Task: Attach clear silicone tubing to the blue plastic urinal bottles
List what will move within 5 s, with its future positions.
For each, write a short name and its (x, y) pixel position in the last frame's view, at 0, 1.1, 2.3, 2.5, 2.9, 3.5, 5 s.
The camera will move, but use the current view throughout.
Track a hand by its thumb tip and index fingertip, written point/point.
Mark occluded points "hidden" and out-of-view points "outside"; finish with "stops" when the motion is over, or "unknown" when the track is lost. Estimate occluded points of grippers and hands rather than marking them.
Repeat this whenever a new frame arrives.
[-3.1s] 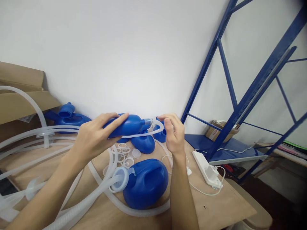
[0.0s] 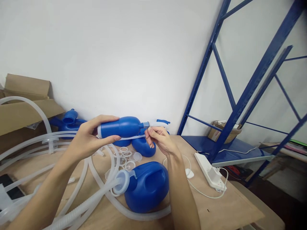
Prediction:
blue funnel cup: (121, 128) (116, 120) (141, 129) (149, 125) (156, 126) (159, 125) (150, 130)
clear corrugated hose with cap: (48, 136) (18, 154) (0, 164) (7, 164) (31, 154) (57, 145) (32, 144)
white plastic ring: (99, 131) (95, 123) (124, 129) hidden hidden hidden hidden
translucent lid with strap: (138, 157) (138, 157) (138, 157) (138, 157) (137, 156) (128, 133) (131, 130)
left hand: (121, 134)/(118, 120) (115, 126)/(108, 113) (128, 136)/(126, 119) (129, 135)/(132, 127) (135, 163)/(138, 156) (131, 137)/(130, 126) (134, 143)/(133, 119)
right hand: (147, 127)/(146, 138) (148, 123)/(144, 131) (147, 124)/(146, 121) (156, 120)/(155, 118) (162, 119)/(158, 118) (166, 120)/(160, 118) (150, 133)/(151, 121)

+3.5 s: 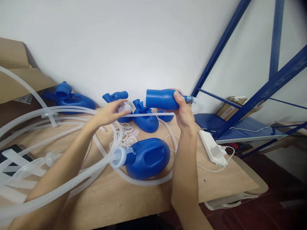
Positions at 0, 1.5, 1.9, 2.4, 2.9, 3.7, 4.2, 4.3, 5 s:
blue funnel cup: (163, 99) (149, 105) (141, 104) (146, 97) (142, 97) (147, 89) (143, 89) (142, 89) (134, 97)
clear corrugated hose with cap: (22, 121) outside outside outside outside outside outside outside outside
translucent lid with strap: (126, 109) (117, 103) (110, 103) (120, 95) (112, 93) (120, 72) (115, 69) (114, 69) (107, 80)
left hand: (130, 113)/(128, 101) (127, 121)/(122, 87) (121, 108)/(126, 92) (115, 91)/(127, 108) (123, 104)/(117, 79) (114, 92)/(115, 92) (118, 96)/(117, 95) (118, 96)/(115, 94) (112, 102)/(113, 100)
right hand: (173, 90)/(166, 90) (149, 108)/(152, 93) (138, 113)/(146, 93) (149, 90)/(148, 89) (151, 81)/(141, 92) (163, 77)/(146, 85) (163, 78)/(141, 90) (161, 79)/(140, 90) (153, 94)/(136, 101)

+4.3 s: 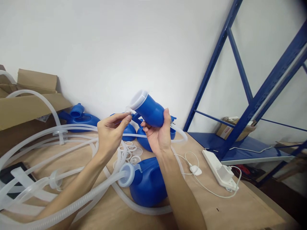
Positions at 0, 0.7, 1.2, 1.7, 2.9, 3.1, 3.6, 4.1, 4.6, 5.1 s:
blue funnel cup: (152, 111) (146, 117) (147, 115) (152, 116) (162, 116) (163, 117) (159, 117) (160, 116) (157, 116) (161, 117)
clear corrugated hose with cap: (24, 143) (5, 154) outside outside outside outside outside outside outside outside
translucent lid with strap: (138, 100) (133, 105) (139, 102) (142, 105) (154, 106) (159, 108) (153, 106) (155, 104) (153, 103) (152, 108)
left hand: (134, 116)/(131, 114) (127, 120)/(128, 119) (126, 123)/(130, 124) (129, 128)/(135, 126) (138, 128)/(143, 126) (140, 125)/(142, 124) (142, 124)/(135, 126) (136, 120)/(135, 122) (134, 124)/(137, 123) (137, 128)/(139, 126)
right hand: (166, 105)/(149, 112) (160, 114)/(146, 120) (159, 108)/(145, 113) (161, 104)/(147, 110) (170, 103)/(156, 110) (169, 105)/(156, 111) (168, 105)/(154, 111) (169, 105)/(154, 110) (164, 105)/(152, 112) (170, 104)/(156, 111)

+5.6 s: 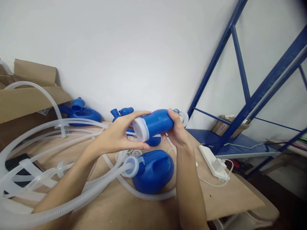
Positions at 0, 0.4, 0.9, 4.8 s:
blue funnel cup: (157, 122) (171, 145) (169, 177) (233, 101)
blue urinal bottle: (153, 171) (153, 171) (149, 174) (203, 112)
clear corrugated hose with cap: (19, 139) (36, 133) (31, 133) (247, 87)
translucent lid with strap: (141, 129) (162, 152) (180, 189) (224, 108)
left hand: (152, 145)/(151, 112) (166, 162)/(171, 135) (138, 185)/(149, 151) (127, 131)/(126, 122)
right hand: (167, 105)/(157, 119) (171, 132)/(169, 122) (176, 167)/(173, 143) (210, 107)/(244, 92)

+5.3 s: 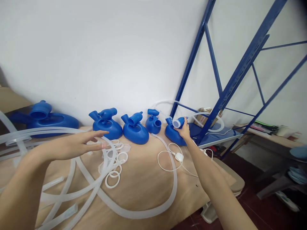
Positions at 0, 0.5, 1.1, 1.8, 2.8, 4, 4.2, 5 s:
blue funnel cup: (180, 122) (184, 128) stops
blue urinal bottle: (176, 134) (180, 143) stops
translucent lid with strap: (177, 124) (177, 127) (178, 131) stops
blue urinal bottle with attached funnel: (153, 123) (153, 123) (155, 127) (171, 133) (140, 169) (152, 170) (150, 170) (148, 155)
white plastic ring: hidden hidden hidden hidden (126, 141) (134, 142) (136, 142) (145, 130)
left hand: (105, 143)/(107, 133) (116, 153)/(115, 144) (120, 157)/(125, 158) (121, 159)/(128, 155) (132, 133)/(132, 136) (133, 149)/(143, 146) (138, 150)/(139, 137) (111, 183)/(114, 172)
right hand: (173, 127)/(185, 118) (160, 124)/(163, 113) (156, 121)/(158, 115) (186, 115)/(190, 114) (150, 139)/(150, 129) (143, 150)/(136, 137) (142, 148)/(135, 135) (149, 137)/(150, 128)

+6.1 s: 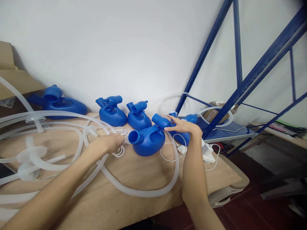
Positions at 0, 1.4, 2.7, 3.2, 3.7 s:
white plastic ring: hidden (131, 146) hidden hidden (131, 136)
left hand: (114, 149)/(118, 149) (126, 159)/(132, 152) (135, 160)/(146, 160) (147, 147)/(150, 135) (109, 160)/(119, 147)
right hand: (163, 129)/(165, 115) (144, 145)/(138, 128) (139, 149)/(139, 135) (136, 147)/(140, 135) (134, 146)/(141, 133)

